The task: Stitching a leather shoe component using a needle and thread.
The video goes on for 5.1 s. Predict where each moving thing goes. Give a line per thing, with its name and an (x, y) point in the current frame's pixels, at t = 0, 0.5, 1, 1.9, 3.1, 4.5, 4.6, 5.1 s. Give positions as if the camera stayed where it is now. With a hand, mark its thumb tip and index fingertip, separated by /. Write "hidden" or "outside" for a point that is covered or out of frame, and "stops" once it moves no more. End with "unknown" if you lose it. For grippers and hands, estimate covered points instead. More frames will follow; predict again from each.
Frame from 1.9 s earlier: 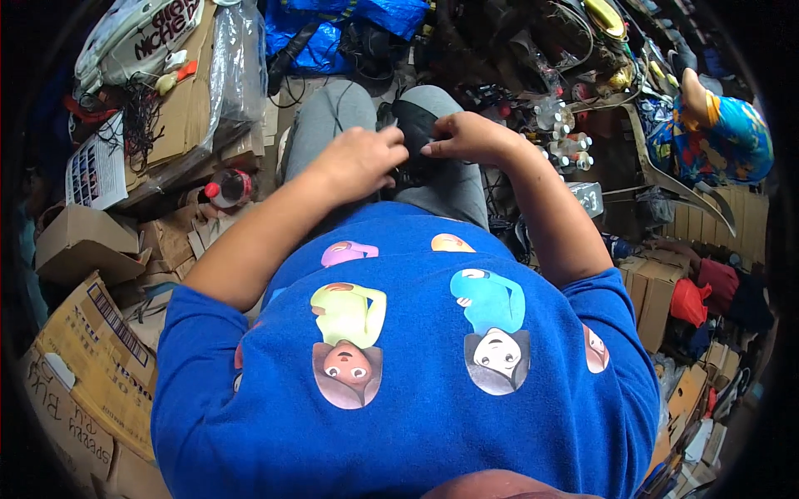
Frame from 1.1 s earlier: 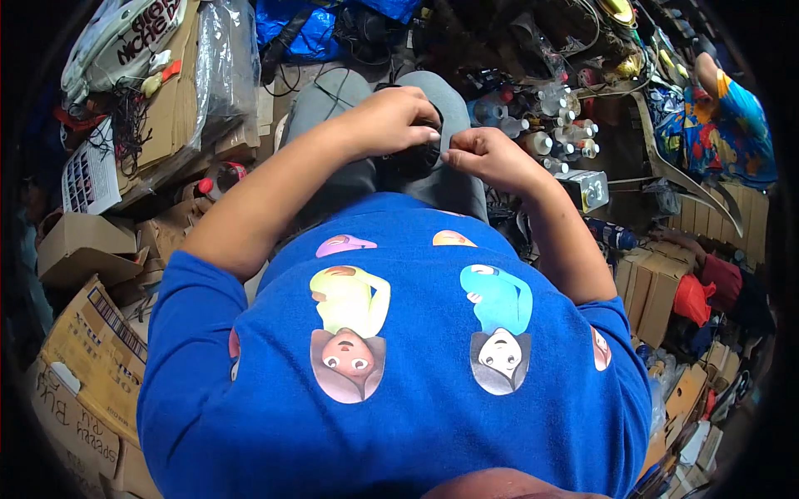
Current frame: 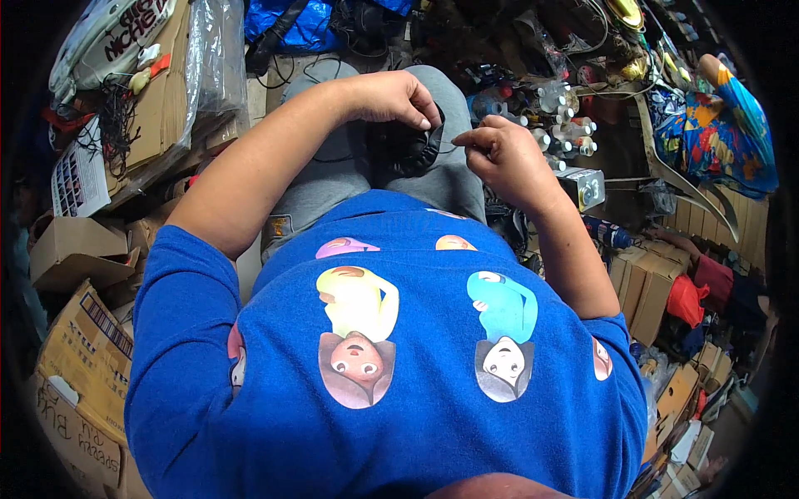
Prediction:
black leather shoe upper: (409, 143) (409, 146) (407, 131) stops
steel sewing needle: (446, 150) (440, 142) (424, 136) (428, 134) (422, 135) (437, 142) stops
steel sewing needle: hidden hidden hidden (418, 137) (385, 143) (406, 138) stops
long black thread: (331, 158) (335, 160) (319, 80) (313, 87) (299, 95) (305, 93) (305, 92) (310, 84)
left hand: (426, 130)/(435, 126) (422, 137)/(435, 130) (371, 132)/(394, 121) (392, 138)/(408, 131) (362, 145)/(376, 134) (390, 143)/(406, 130) (395, 143)/(405, 129) (393, 140)/(391, 133)
right hand: (472, 155)/(459, 144) (461, 150)/(450, 143) (457, 164)/(442, 146) (463, 146)/(441, 139) (457, 169)/(437, 146) (448, 154)/(434, 137) (445, 154)/(432, 138) (448, 141)/(449, 135)

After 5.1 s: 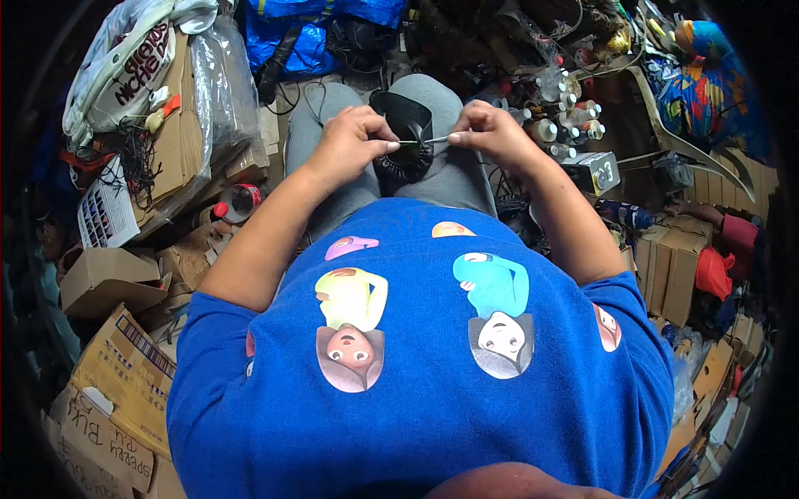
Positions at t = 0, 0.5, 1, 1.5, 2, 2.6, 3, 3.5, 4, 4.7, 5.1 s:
black leather shoe upper: (404, 135) (410, 135) (407, 135) (401, 136) (401, 136) (401, 136) (404, 147) (407, 145) (403, 153) (398, 141) (398, 141)
steel sewing needle: (408, 142) (432, 143) hidden hidden hidden hidden (434, 138) (439, 148) hidden hidden hidden
long black thread: (311, 107) (317, 113) (319, 115) (335, 141) (335, 109) (349, 144) (344, 147) (350, 148) (302, 108) (462, 144) (344, 119)
left hand: (396, 149)/(394, 143) (405, 145)/(409, 138) (406, 144)/(408, 139) (290, 157)/(298, 147) (346, 171)/(345, 168) (318, 136)/(330, 109) (420, 142)/(418, 131) (419, 144)/(429, 137) (411, 146)/(429, 136) (357, 73)/(376, 107) (295, 113)/(303, 102)
right hand: (449, 142)/(450, 137) (491, 147)/(489, 144) (480, 113)/(481, 105) (500, 135)/(500, 135) (458, 155)/(449, 151) (529, 164)/(517, 150) (451, 138)/(445, 129) (453, 158)/(442, 145) (444, 145)/(434, 141) (494, 87)/(481, 110) (511, 142)/(506, 137)

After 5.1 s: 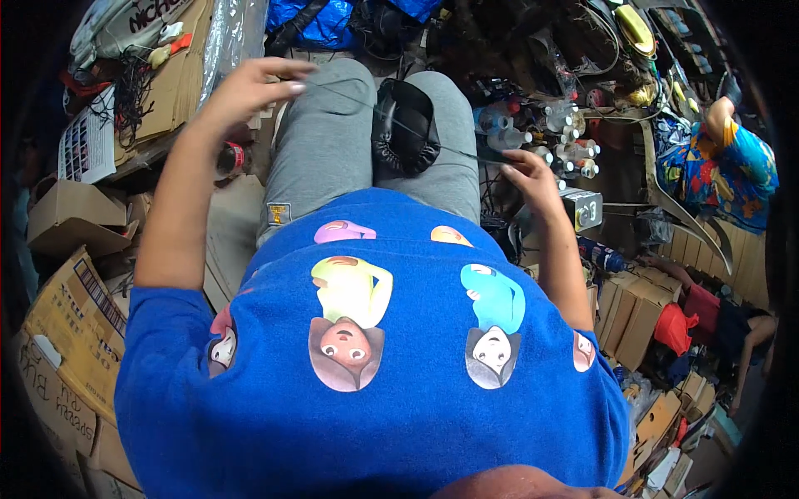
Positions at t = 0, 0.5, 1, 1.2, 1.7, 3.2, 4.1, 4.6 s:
long black thread: (350, 100) (306, 115) (306, 115) (306, 115) (323, 92) (322, 82) (323, 84) (316, 101)
left hand: (304, 82)/(315, 72) (393, 171)/(395, 154) (388, 175)/(394, 158) (388, 166)/(395, 158) (433, 128)/(431, 116) (428, 131)/(436, 130) (422, 132)/(432, 126) (377, 140)/(388, 133)
right hand: (509, 162)/(505, 156) (616, 429)/(574, 458) (477, 208)/(453, 174) (434, 148)/(444, 131) (444, 155)/(456, 163) (455, 154)/(446, 142) (443, 149)/(438, 138) (452, 161)/(440, 146)

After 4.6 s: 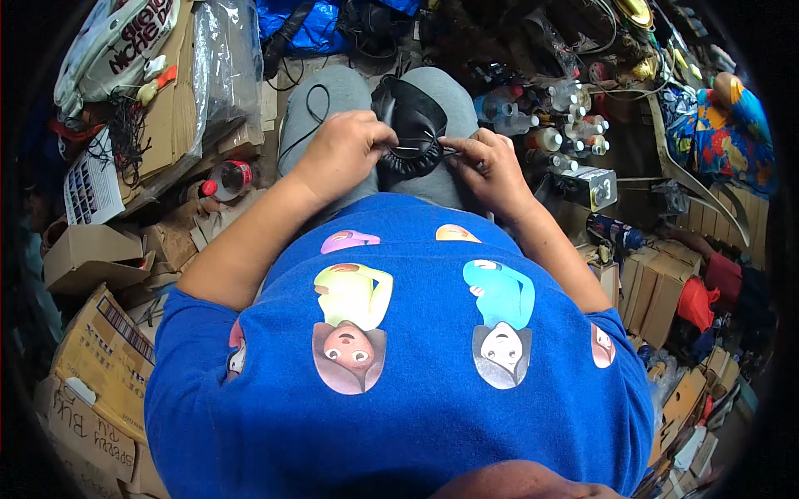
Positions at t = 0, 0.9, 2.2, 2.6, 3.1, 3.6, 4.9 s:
black leather shoe upper: (411, 128) (413, 134) (412, 130) (414, 135) (410, 133) (407, 128) (412, 145)
steel sewing needle: (406, 148) (422, 136) (412, 133) (452, 145) (441, 137) hidden (445, 132)
steel sewing needle: (431, 136) (436, 135) (447, 138) hidden hidden hidden hidden
long black thread: (313, 114) (329, 99) (324, 96) (327, 103) (329, 103) (335, 143) (302, 101)
left hand: (381, 146)/(391, 138) (407, 134)/(421, 128) (394, 133)/(385, 130) (414, 135)/(420, 129) (412, 136)/(414, 130) (250, 130)/(252, 126) (427, 136)/(427, 127)
right hand: (460, 159)/(446, 145) (457, 148)/(440, 135) (460, 148)/(465, 148) (482, 167)/(484, 163) (464, 142)/(466, 139) (538, 133)/(537, 134) (461, 134)/(456, 124)

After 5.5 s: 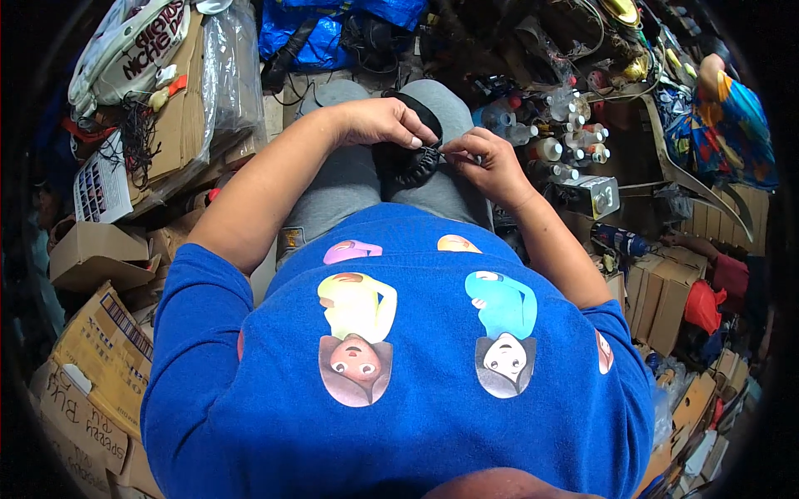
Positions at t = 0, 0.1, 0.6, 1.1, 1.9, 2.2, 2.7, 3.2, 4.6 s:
black leather shoe upper: (413, 147) (413, 148) (406, 150) (402, 138) (396, 152) (389, 138) (412, 126) (408, 136) (411, 146)
long black thread: (315, 96) (315, 96) (317, 102) (357, 117) (306, 114) (306, 114) (320, 122) (319, 102) (313, 99)
left hand: (418, 151)/(435, 144) (416, 151)/(435, 145) (414, 131)/(422, 119) (283, 70)/(298, 106) (370, 184)/(377, 158) (375, 182)/(382, 167) (422, 184)/(417, 160) (403, 145)/(400, 137) (428, 136)/(436, 131)
right hand: (455, 164)/(446, 152) (458, 164)/(445, 153) (448, 149)/(444, 147) (549, 169)/(545, 168) (445, 134)/(435, 96) (412, 158)/(420, 136) (443, 135)/(451, 145) (434, 138)/(453, 132) (467, 156)/(451, 145)

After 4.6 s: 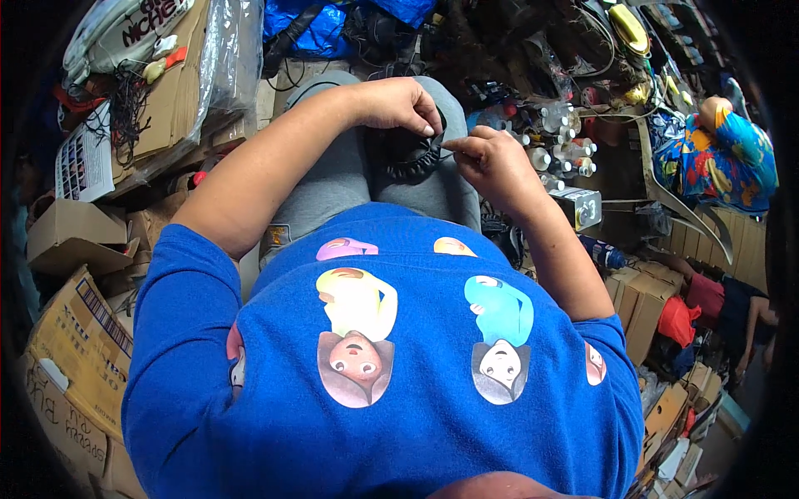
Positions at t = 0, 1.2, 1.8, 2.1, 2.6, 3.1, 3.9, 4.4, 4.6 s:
black leather shoe upper: (409, 146) (404, 145) (406, 143) (407, 147) (404, 129) (404, 128) (407, 129) stops
steel sewing needle: (443, 155) (447, 156) (444, 149) (432, 144) (419, 135) (424, 136) (433, 143) (444, 141) (445, 145)
steel sewing needle: hidden hidden hidden hidden (397, 135) (413, 139) (413, 142) (411, 140) (423, 140)
left hand: (429, 137)/(436, 133) (419, 142)/(435, 137) (419, 140)/(434, 134) (416, 131)/(436, 125) (375, 141)/(385, 133) (385, 137)/(404, 134) (400, 146)/(407, 135) (391, 142)/(391, 133) (406, 141)/(408, 137)
right hand: (466, 161)/(451, 148) (468, 156)/(450, 143) (455, 162)/(443, 147) (445, 153)/(437, 140) (452, 176)/(435, 151) (458, 156)/(437, 144) (441, 154)/(432, 141) (456, 145)/(459, 145) (452, 154)/(452, 150)

